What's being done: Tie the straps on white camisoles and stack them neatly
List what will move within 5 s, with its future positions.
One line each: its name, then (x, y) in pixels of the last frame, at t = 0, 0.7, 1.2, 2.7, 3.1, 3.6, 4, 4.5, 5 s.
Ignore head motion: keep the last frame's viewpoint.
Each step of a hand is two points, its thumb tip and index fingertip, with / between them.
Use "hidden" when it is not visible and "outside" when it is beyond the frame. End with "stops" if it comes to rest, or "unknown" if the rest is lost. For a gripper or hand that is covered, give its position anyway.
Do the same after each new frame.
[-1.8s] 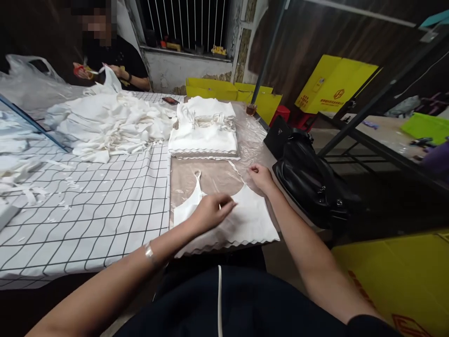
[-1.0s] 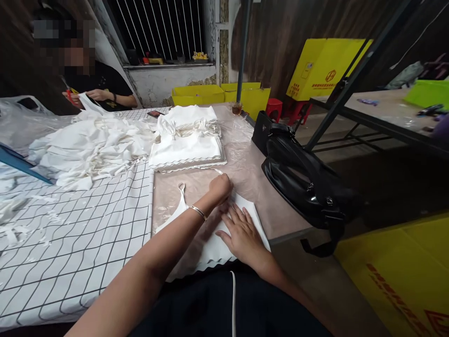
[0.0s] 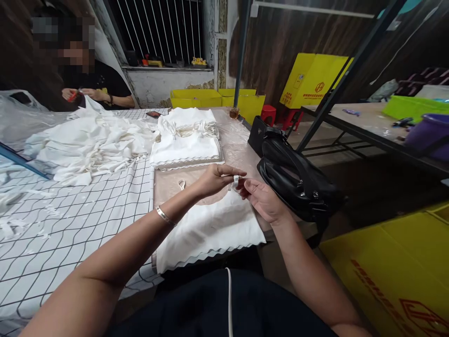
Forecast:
left hand: (235, 178)/(245, 175) (230, 180)/(238, 178) (225, 213)/(218, 210) (238, 272)/(241, 236) (236, 270)/(242, 236) (236, 272)/(242, 236) (236, 271)/(243, 237) (227, 259)/(228, 233) (163, 243)/(157, 251)
right hand: (245, 180)/(238, 185) (230, 189)/(230, 191) (241, 174)/(247, 175) (223, 171)/(226, 168) (218, 173)/(219, 173) (228, 171)/(229, 168) (226, 175)/(226, 173) (234, 178)/(236, 172) (254, 224)/(261, 227)

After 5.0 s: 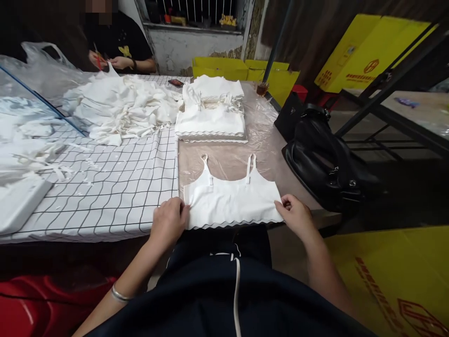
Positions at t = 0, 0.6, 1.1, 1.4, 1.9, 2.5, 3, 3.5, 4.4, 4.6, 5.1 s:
white camisole: (232, 202) (224, 110) (212, 121) stops
white camisole: hidden hidden hidden hidden (135, 110) (105, 80) (206, 167) (238, 160) (264, 156) (264, 151) (226, 176)
left hand: (187, 207)/(182, 213) (170, 90)/(166, 80) (181, 127)/(183, 123) (169, 117)/(168, 117) (128, 81)/(129, 85) outside (200, 144)/(195, 141) (219, 146)/(219, 148) (229, 146)/(231, 144) (218, 139)/(217, 139) (196, 174)/(193, 166)
right hand: (274, 205)/(281, 209) (274, 85)/(281, 86) (237, 123)/(243, 121) (240, 129)/(247, 125) unknown

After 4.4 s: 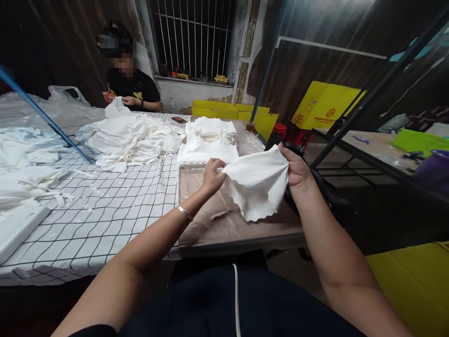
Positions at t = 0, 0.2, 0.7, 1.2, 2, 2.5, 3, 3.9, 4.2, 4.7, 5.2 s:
white camisole: (257, 183) (256, 179) (224, 200) (232, 199) (234, 182) (227, 152) (227, 182) (227, 219) stops
left hand: (227, 174)/(228, 172) (218, 168)/(217, 168) (196, 199)/(194, 191) (208, 183)/(213, 183) (200, 165)/(204, 165) (183, 130)/(181, 129) (189, 192)/(189, 187) (244, 251)/(244, 239) (231, 257)/(233, 255) (232, 256)/(232, 251) (226, 255)/(226, 254)
right hand: (272, 144)/(269, 154) (275, 139)/(267, 150) (240, 207)/(248, 195) (230, 187)/(232, 191) (268, 163)/(264, 159) (273, 144)/(277, 141) unknown

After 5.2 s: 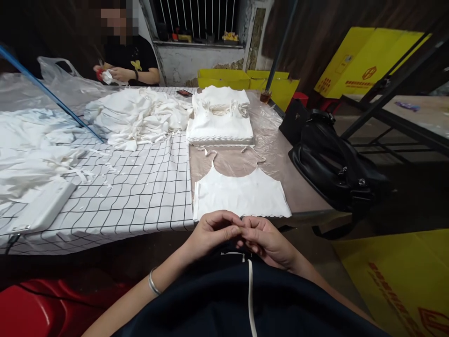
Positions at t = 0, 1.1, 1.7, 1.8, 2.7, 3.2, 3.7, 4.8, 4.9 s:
white camisole: (240, 195) (234, 195) (228, 193) (236, 190) (231, 196) (229, 195) (235, 197) stops
left hand: (241, 230)/(241, 228) (235, 214)/(234, 193) (217, 172)/(232, 180) (219, 174)/(229, 179) (219, 156)/(222, 159) (216, 149)/(218, 152) (223, 189)/(216, 185) (225, 185)/(222, 191) (224, 185)/(222, 191)
right hand: (239, 229)/(250, 240) (211, 132)/(214, 131) (227, 192)/(223, 194) (239, 232)/(224, 219) (222, 187)/(219, 192) (223, 191)/(222, 197) (231, 158)/(235, 157) (218, 178)/(223, 180) (217, 179)/(222, 181)

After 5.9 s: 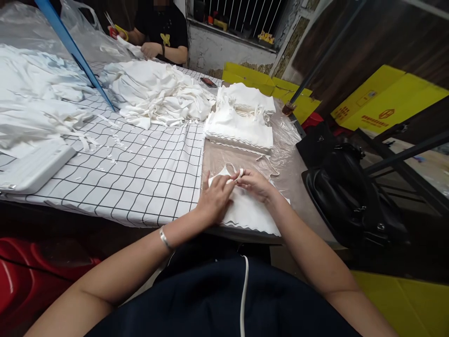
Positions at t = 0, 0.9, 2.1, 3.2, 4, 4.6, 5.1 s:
white camisole: (246, 208) (244, 207) (237, 211) (241, 209) (252, 211) (242, 212) (241, 211)
left hand: (231, 199)/(235, 189) (235, 236)/(235, 211) (299, 134)/(297, 136) (299, 127)/(300, 128) (298, 166)/(303, 166) (261, 206)/(260, 203) (263, 205)/(261, 205)
right hand: (236, 180)/(237, 176) (253, 172)/(253, 164) (240, 218)/(244, 197) (240, 218)/(244, 197) (309, 172)/(302, 176) (273, 193)/(273, 192) (271, 201)/(271, 203)

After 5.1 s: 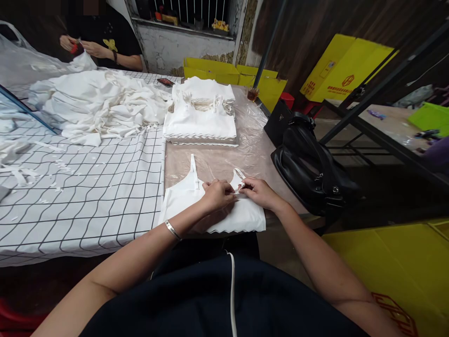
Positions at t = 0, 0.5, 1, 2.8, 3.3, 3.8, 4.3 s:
white camisole: (214, 208) (214, 208) (214, 208) (216, 207) (221, 201) (199, 68) (205, 126)
left hand: (234, 196)/(233, 197) (233, 195)/(232, 197) (234, 195)/(233, 197) (172, 208)/(163, 212) (164, 187)/(156, 191) (151, 56)/(145, 54) (177, 122)/(174, 115)
right hand: (240, 190)/(241, 193) (241, 191)/(241, 192) (240, 189)/(241, 191) (250, 189)/(266, 193) (269, 180)/(278, 184) (243, 75)/(248, 73) (229, 125)/(231, 121)

